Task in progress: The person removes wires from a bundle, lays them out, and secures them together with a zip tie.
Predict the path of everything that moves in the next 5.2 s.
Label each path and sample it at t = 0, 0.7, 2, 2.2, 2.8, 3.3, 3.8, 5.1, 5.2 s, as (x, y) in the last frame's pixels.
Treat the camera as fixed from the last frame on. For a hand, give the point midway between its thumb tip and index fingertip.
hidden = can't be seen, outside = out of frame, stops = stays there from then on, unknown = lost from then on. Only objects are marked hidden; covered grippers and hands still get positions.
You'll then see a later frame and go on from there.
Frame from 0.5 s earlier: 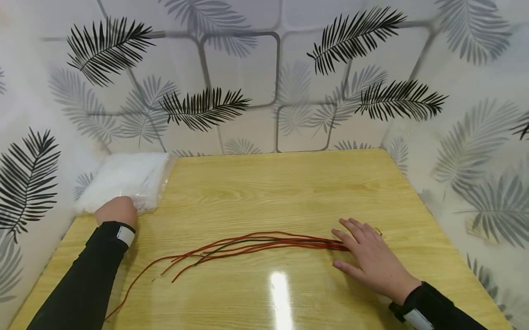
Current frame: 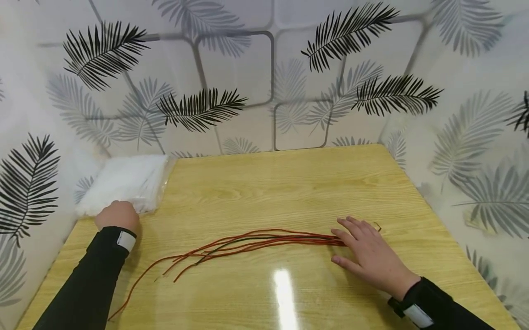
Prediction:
white zip tie: hidden (203, 190) (314, 251) (314, 271) (298, 269) (300, 258) (298, 259) (281, 241) (280, 241)
left hand: (144, 216) (203, 207) (278, 216) (282, 228) (282, 235) (280, 232) (280, 232) (274, 224) (273, 224)
right hand: (328, 237) (298, 236) (320, 267) (325, 289) (310, 279) (304, 267) (307, 265) (284, 243) (284, 242)

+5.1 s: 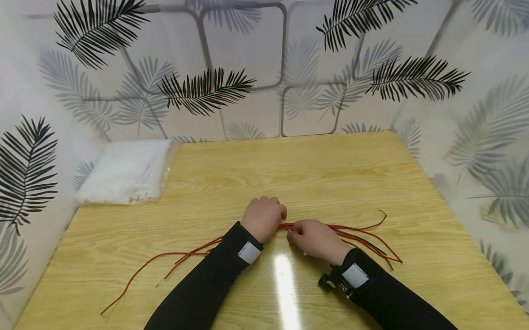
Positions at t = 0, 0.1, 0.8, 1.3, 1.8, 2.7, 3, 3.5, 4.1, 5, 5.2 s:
bundle of red and black wires: (284, 226) (284, 226) (283, 225) (279, 222) (274, 218) (285, 222) (286, 222) (288, 224) stops
white zip tie: (288, 231) (288, 231) (288, 231) (285, 228) (280, 215) (291, 220) (294, 220) (294, 220) (295, 221) (296, 223) (291, 221)
left hand: (282, 214) (281, 213) (276, 214) (263, 208) (278, 200) (288, 201) (289, 204) (290, 207) (289, 205) (290, 203) (291, 200)
right hand: (292, 233) (292, 232) (292, 235) (289, 228) (281, 215) (290, 201) stops

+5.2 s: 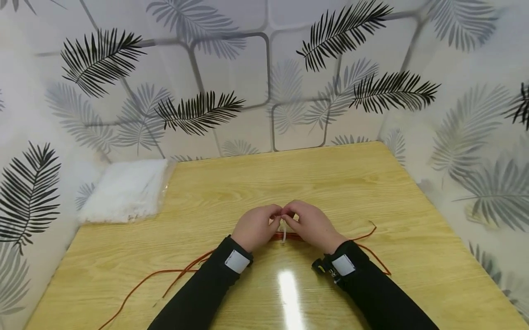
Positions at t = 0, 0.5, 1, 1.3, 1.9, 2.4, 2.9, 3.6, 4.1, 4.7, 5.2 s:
bundle of red and black wires: (282, 237) (282, 236) (279, 236) (279, 236) (280, 236) (280, 239) (280, 239) (279, 241) (278, 240) (273, 240) (271, 239)
white zip tie: (284, 232) (284, 230) (278, 230) (277, 230) (279, 223) (281, 215) (281, 212) (276, 212) (275, 206) (279, 209) (279, 210)
left hand: (284, 211) (280, 209) (277, 213) (275, 214) (275, 220) (274, 228) (274, 230) (272, 231) (270, 230) (260, 226) (259, 229)
right hand: (282, 213) (278, 209) (278, 210) (276, 210) (278, 199) (282, 189) (284, 184) (281, 178) (277, 223) (276, 235) (277, 234)

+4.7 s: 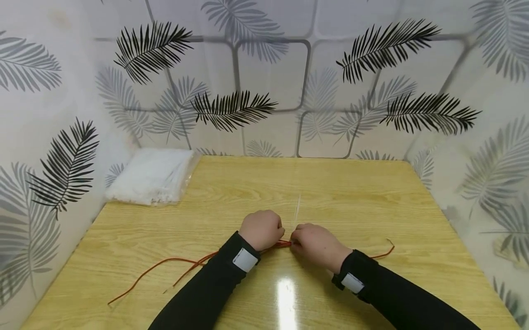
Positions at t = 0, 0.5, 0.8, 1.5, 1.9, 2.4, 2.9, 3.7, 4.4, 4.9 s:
bundle of red and black wires: (288, 244) (286, 243) (288, 243) (290, 242) (291, 243) (292, 247) (293, 256) (290, 246) stops
left hand: (277, 228) (275, 231) (277, 235) (258, 242) (241, 252) (234, 250) (234, 242) (224, 242) stops
right hand: (292, 240) (292, 239) (293, 238) (299, 238) (339, 256) (348, 254) (348, 251) (350, 250) (337, 241) (294, 239)

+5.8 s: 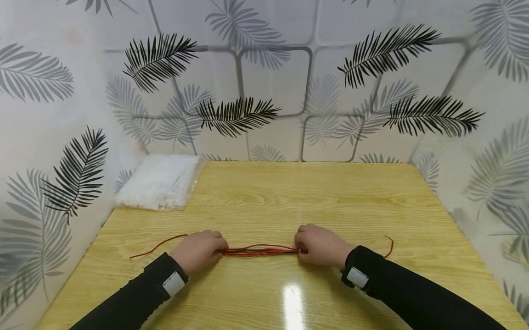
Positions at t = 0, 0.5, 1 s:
left hand: (230, 247) (232, 244) (232, 236)
right hand: (298, 245) (297, 246) (318, 245)

